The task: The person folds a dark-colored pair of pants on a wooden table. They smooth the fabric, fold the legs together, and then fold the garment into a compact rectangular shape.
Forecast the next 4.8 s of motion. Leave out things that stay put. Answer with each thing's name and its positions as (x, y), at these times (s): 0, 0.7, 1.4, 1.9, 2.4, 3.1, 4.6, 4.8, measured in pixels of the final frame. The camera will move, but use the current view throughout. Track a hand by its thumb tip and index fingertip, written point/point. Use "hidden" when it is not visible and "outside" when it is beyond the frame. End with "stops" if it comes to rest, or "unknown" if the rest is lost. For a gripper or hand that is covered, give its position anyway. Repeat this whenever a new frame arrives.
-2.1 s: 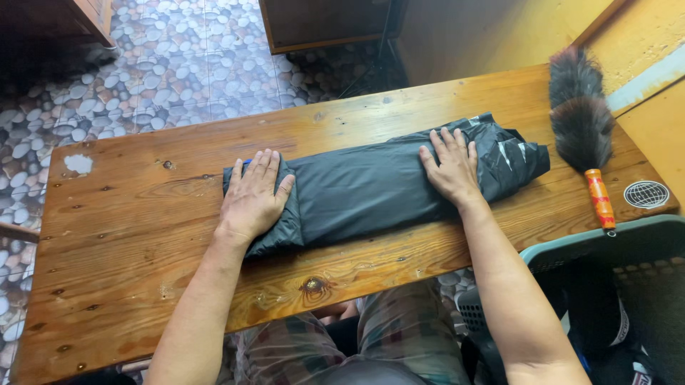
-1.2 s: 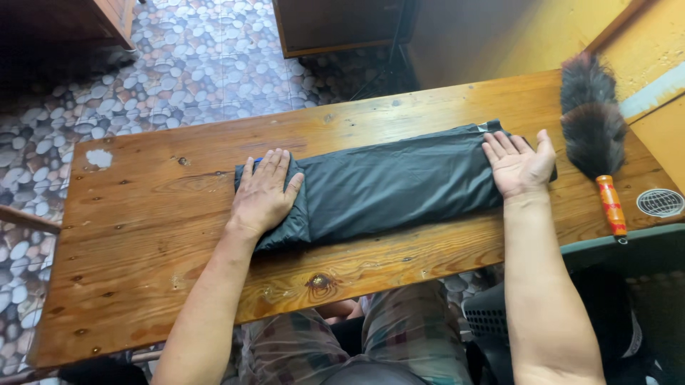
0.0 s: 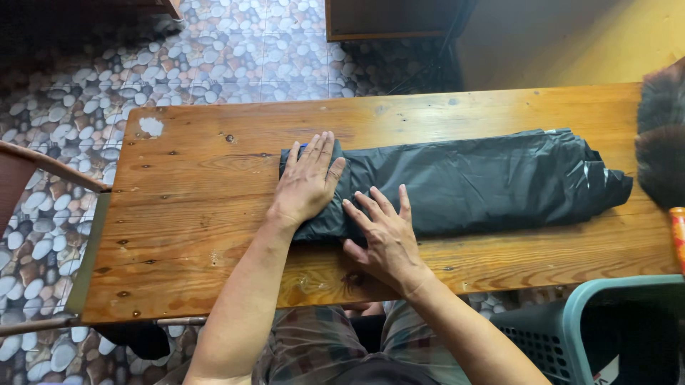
dark pants: (449, 186) (456, 186) (461, 187) (464, 182) (471, 180) (487, 181) (464, 178) (462, 180)
left hand: (344, 162)/(334, 137) (307, 189)/(279, 183) (334, 223)/(299, 204) (360, 226)/(306, 194) (366, 225)/(336, 186) (367, 238)/(373, 191) (386, 178)/(370, 144) (385, 179)/(369, 150)
right hand: (345, 241)/(343, 203) (338, 248)/(345, 206) (350, 225)/(349, 202) (360, 210)/(354, 184) (369, 216)/(361, 186) (384, 192)/(395, 164) (384, 187)/(396, 154) (383, 190)/(394, 159)

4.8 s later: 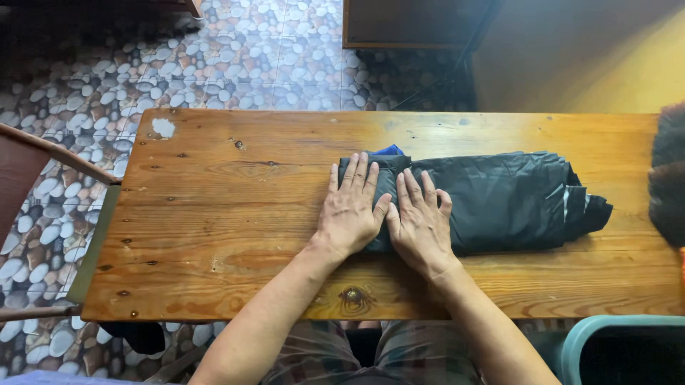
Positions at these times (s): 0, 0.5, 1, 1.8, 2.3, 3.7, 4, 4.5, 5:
left hand: (391, 197)/(376, 166) (389, 177)/(382, 146) (417, 153)/(407, 152) (406, 151)/(401, 155) (402, 154)/(398, 152) (352, 165)/(339, 176) (368, 163)/(357, 161) (363, 169)/(349, 160) (367, 174)/(353, 160)
right hand: (388, 207)/(401, 177) (390, 205)/(402, 176) (397, 203)/(414, 177) (390, 210)/(404, 182) (390, 210)/(403, 184) (389, 211)/(402, 185) (395, 208)/(409, 178) (368, 140)/(382, 126) (361, 139)/(381, 159)

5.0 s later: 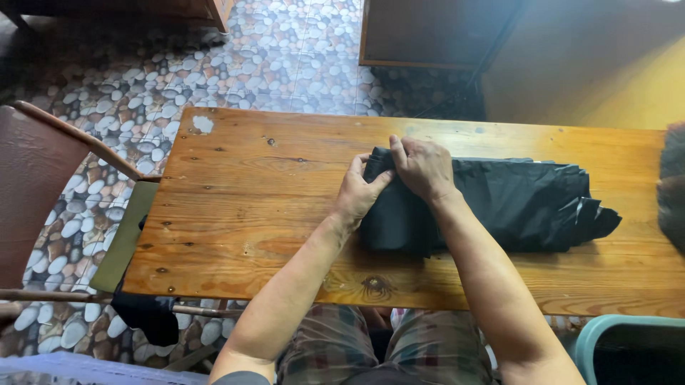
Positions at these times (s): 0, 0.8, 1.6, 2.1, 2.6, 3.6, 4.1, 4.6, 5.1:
dark pants: (484, 203) (497, 211) (496, 204) (483, 206) stops
feather duster with orange handle: (673, 198) (673, 198) (673, 198) (673, 198) (673, 198) (673, 198) outside (610, 201) (596, 240)
left hand: (392, 172)/(379, 159) (398, 220)/(384, 206) (417, 215)/(403, 179) (429, 207)/(431, 176) (448, 213)/(441, 181) stops
right hand: (388, 138)/(404, 159) (398, 136)/(405, 155) (425, 146)/(428, 134) (448, 195)/(454, 175) (540, 165)/(527, 155) (610, 186)/(562, 168) (668, 245)/outside (600, 265)/(608, 239) (573, 323)/(588, 286)

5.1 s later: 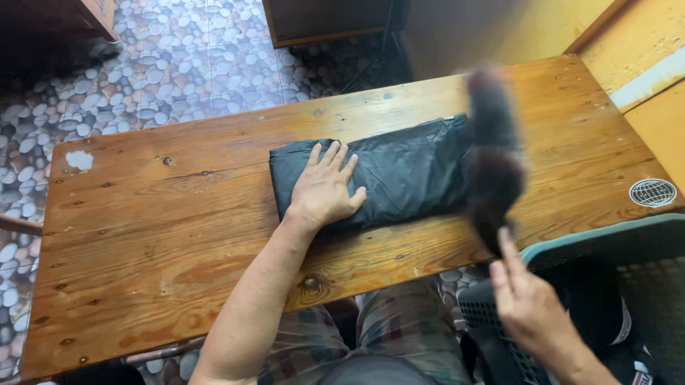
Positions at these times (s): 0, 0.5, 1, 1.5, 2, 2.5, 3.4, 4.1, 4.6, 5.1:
feather duster with orange handle: (495, 187) (574, 132) stops
left hand: (366, 191)/(355, 156) (366, 191)/(356, 155) (366, 191)/(356, 155) (366, 190)/(354, 150) (365, 190)/(354, 158) (365, 191)/(353, 158) (366, 193)/(360, 158) (384, 175)/(365, 154) (385, 197)/(367, 161) (401, 202)/(387, 167)
right hand: (494, 269)/(503, 229) (575, 174)/(593, 161) (524, 162)/(555, 138) (367, 183)/(366, 163) (431, 164)/(437, 145) (423, 168)/(433, 148) (481, 198)/(480, 201) (466, 205)/(494, 192) (383, 217)/(385, 192) (490, 206)/(498, 204)

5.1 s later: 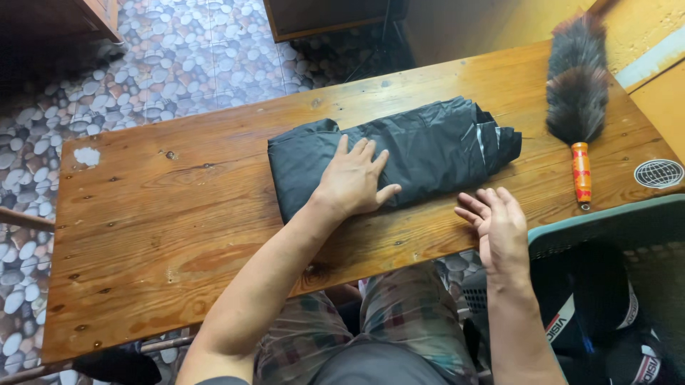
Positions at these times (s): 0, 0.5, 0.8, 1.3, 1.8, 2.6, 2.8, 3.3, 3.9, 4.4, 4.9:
dark pants: (392, 156) (392, 156) (396, 161) (395, 161) (385, 163) (354, 168) stops
left hand: (400, 188)/(385, 154) (424, 156)/(410, 128) (421, 156)/(407, 129) (422, 153)/(407, 128) (413, 141)/(404, 124) (355, 85)/(370, 90) (367, 88)/(366, 83) (347, 219)/(329, 166) (358, 220)/(340, 173) (370, 223)/(366, 181) (369, 220)/(365, 181)
right hand: (490, 191)/(500, 189) (477, 173)/(474, 176) (465, 159)/(480, 159) (426, 155)/(448, 142) (437, 162)/(457, 146) (420, 192)/(390, 164) (421, 193)/(391, 164) (397, 203)/(380, 166) (397, 204)/(377, 168) (395, 203)/(379, 162) (368, 165)/(376, 136)

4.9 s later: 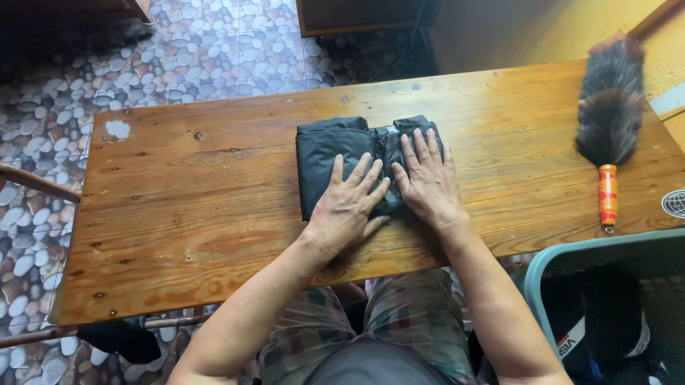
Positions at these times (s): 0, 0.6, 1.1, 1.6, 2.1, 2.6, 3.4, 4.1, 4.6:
dark pants: (372, 165) (371, 166) (366, 165) (339, 172) (326, 176) stops
left hand: (388, 220)/(388, 181) (386, 221)/(389, 181) (380, 201)/(375, 167) (240, 197)/(240, 165) (246, 212)/(219, 207) (281, 211)/(276, 174) (394, 212)/(391, 177) (390, 215)/(384, 182) (388, 213)/(378, 183)
right hand: (391, 166)/(402, 138) (401, 159)/(413, 127) (387, 180)/(394, 152) (388, 181)/(394, 154) (388, 181)/(395, 153) (389, 178)/(395, 152) (390, 180)/(394, 150) (436, 176)/(453, 178) (401, 176)/(428, 166)

